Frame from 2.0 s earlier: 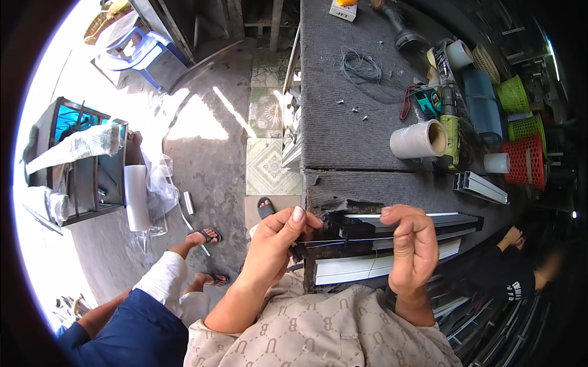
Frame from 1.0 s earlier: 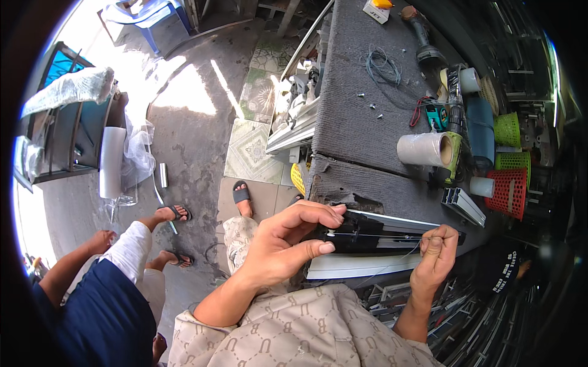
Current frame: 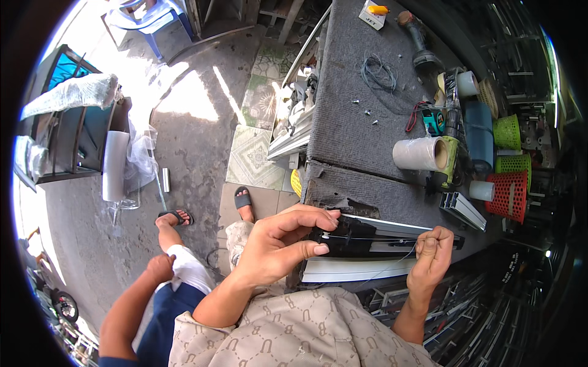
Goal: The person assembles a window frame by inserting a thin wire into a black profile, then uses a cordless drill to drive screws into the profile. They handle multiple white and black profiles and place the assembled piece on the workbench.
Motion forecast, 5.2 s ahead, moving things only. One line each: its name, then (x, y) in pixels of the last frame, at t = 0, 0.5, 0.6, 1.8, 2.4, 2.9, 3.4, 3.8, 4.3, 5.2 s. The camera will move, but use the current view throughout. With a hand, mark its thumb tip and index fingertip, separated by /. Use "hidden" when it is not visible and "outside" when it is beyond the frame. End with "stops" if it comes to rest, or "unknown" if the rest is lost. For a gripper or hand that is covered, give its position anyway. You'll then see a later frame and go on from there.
left hand: (327, 253)/(330, 226) (328, 256)/(332, 230) (326, 255)/(331, 231) (326, 255)/(332, 234) (327, 255)/(331, 230) (326, 256)/(332, 232) (326, 258)/(330, 233) (326, 257)/(330, 237) (328, 256)/(332, 241) (328, 254)/(335, 231)

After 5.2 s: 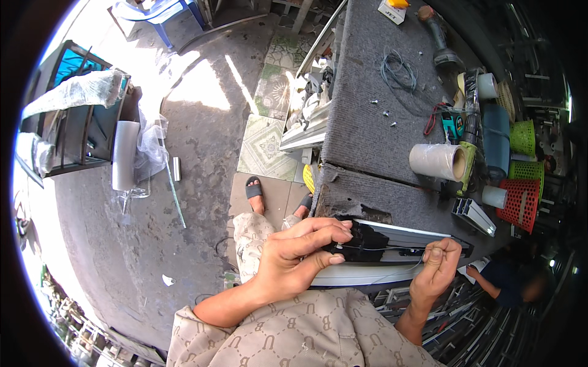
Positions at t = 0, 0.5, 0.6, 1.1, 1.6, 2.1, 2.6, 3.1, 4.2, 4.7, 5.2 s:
black profile with end caps: (402, 243) (404, 243) (400, 243) (408, 246) (417, 247) (418, 248) (414, 249) (421, 246) stops
thin wire: (386, 249) (389, 250) (389, 251) (389, 247) (398, 250) (397, 250) (402, 252) (391, 313) (336, 272) (341, 276) (357, 256)
left hand: (338, 260)/(346, 238) (343, 269)/(350, 232) (356, 290)/(345, 210) (369, 253)/(327, 197) (362, 248)/(322, 195) (361, 247)/(330, 231) (349, 246)/(326, 220) (290, 259)/(288, 244) (313, 316)/(312, 312) (298, 282)/(296, 275) (304, 276)/(308, 262)
right hand: (439, 245)/(434, 247) (437, 245)/(433, 246) (443, 247)/(438, 247) (442, 251)/(435, 249) (441, 253)/(433, 252) (436, 251)/(433, 253) (444, 254)/(439, 256) (428, 361)/(423, 348) (319, 314)/(316, 286) (331, 293)/(336, 293) (334, 283)/(340, 280)

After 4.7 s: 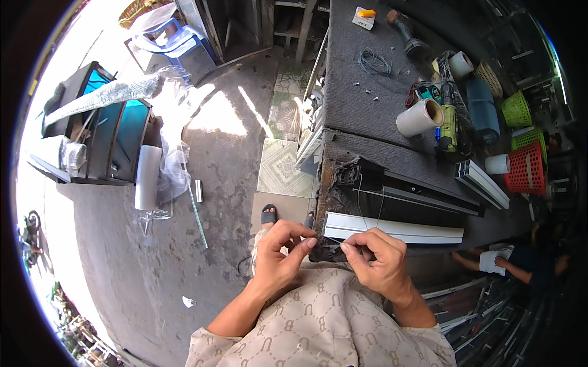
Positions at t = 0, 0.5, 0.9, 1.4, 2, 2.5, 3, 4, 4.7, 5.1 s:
thin wire: (354, 229) (365, 206) (358, 203) (360, 201) (360, 200) (362, 199) (334, 218) (299, 213) (325, 257) (292, 255)
white profile: (400, 232) (406, 233) (413, 234) (415, 234) (415, 234) (413, 234) (407, 232) (403, 233) stops
left hand: (314, 241)/(311, 234) (319, 237)/(322, 220) (321, 234)/(324, 219) (323, 235)/(326, 220) (323, 234)/(327, 220) (324, 234)/(327, 223) (302, 234)/(300, 229) (211, 207)/(207, 196) (269, 263)/(308, 267) (294, 249)/(300, 251)
right hand: (346, 247)/(350, 245) (347, 237)/(353, 234) (344, 231)/(351, 228) (348, 233)/(356, 232) (346, 229)/(353, 228) (344, 227)/(351, 224) (351, 229)/(356, 216) (348, 237)/(363, 228) (275, 280)/(299, 288) (269, 265)/(279, 261)

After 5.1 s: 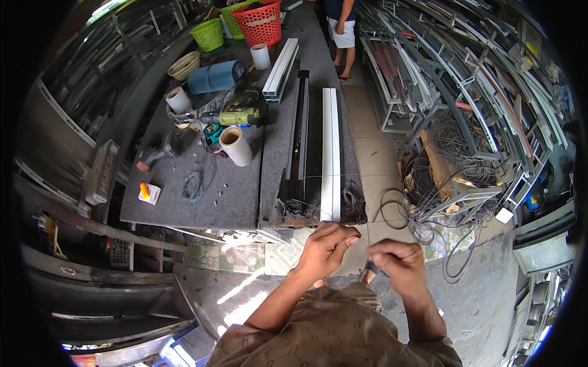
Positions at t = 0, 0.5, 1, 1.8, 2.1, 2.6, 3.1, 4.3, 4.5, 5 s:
black profile with end caps: (300, 133) (300, 133) (300, 133) (300, 133) (300, 133) (300, 133) (300, 133) (300, 133) (300, 133) (315, 148)
thin wire: (360, 241) (357, 228) (359, 245) (350, 245) (350, 239) (352, 231) (349, 240) (319, 178) (316, 179) (332, 140)
left hand: (356, 240)/(357, 235) (356, 240)/(354, 238) (351, 244)/(351, 240) (341, 233)/(340, 229) (339, 229)/(338, 225) (346, 238)/(344, 237) (346, 242)/(342, 240) (311, 236)/(293, 218) (338, 235)/(300, 216) (338, 219)/(297, 221)
right hand: (370, 257)/(366, 250) (366, 230)/(361, 222) (362, 249)/(369, 248) (357, 257)/(357, 255) (358, 253)/(355, 254) (357, 238)/(358, 233) (351, 244)/(358, 239) (355, 186)/(355, 176) (335, 181)/(334, 174) (329, 99)/(333, 115)

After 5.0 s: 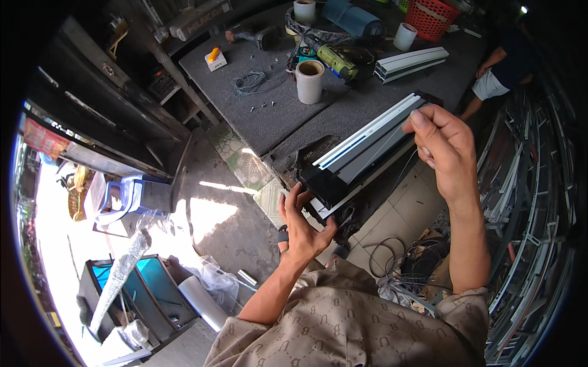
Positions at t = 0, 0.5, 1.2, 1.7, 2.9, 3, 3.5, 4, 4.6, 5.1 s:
black profile with end caps: (367, 145) (363, 133) (363, 133) (363, 133) (357, 122) (355, 125) (362, 132) (370, 130) (369, 115) (364, 113)
thin wire: (381, 151) (338, 115) (335, 99) (316, 91) (347, 98) (348, 103) (363, 137) (382, 151) (390, 173) (448, 170)
white profile: (354, 192) (368, 155) (389, 162) (385, 165) (387, 161) stops
left hand: (329, 218)/(297, 185) (334, 208)/(302, 180) (347, 210)/(325, 191) (342, 219)/(322, 202) (303, 168)/(283, 141) (304, 168)/(282, 138) (285, 157)/(289, 137) (284, 162)/(297, 122) (339, 150)/(332, 101) (332, 148)/(327, 99)
right hand: (416, 115)/(407, 134) (361, 71)/(358, 95) (354, 41)/(352, 65) (320, 24)/(325, 44) (378, 77)/(384, 79) (377, 85)/(382, 84) (390, 113)/(394, 113) (415, 138)/(420, 134) (427, 174)/(426, 175) (497, 173)/(501, 171)

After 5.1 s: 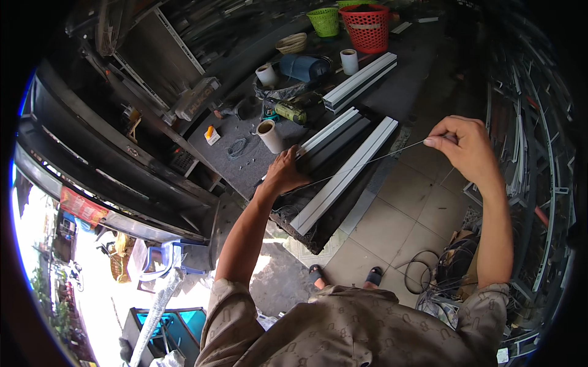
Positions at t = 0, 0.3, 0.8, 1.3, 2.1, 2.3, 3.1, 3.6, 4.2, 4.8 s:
black profile with end caps: (322, 145) (320, 143) (315, 149) (316, 151) (313, 155) stops
thin wire: (367, 162) (407, 158) (437, 179) (422, 177) (306, 205) (306, 204) (293, 209) (298, 196) (327, 168) (345, 161)
left hand: (307, 181)/(294, 144) (304, 176)/(293, 144) (284, 222)/(290, 202) (281, 203)/(278, 190) (258, 197)/(261, 190) (254, 200)/(260, 193) (306, 233)/(269, 212) (282, 240)/(264, 216) (290, 216)/(274, 179) (282, 219)/(272, 180)
right hand: (430, 141)/(437, 137) (511, 128)/(514, 125) (553, 151)/(559, 145) (546, 157)/(549, 152) (330, 207)/(325, 194) (333, 205)/(329, 194) (309, 224)/(313, 230) (322, 182)/(324, 190) (345, 141)/(352, 142) (370, 130)/(374, 132)

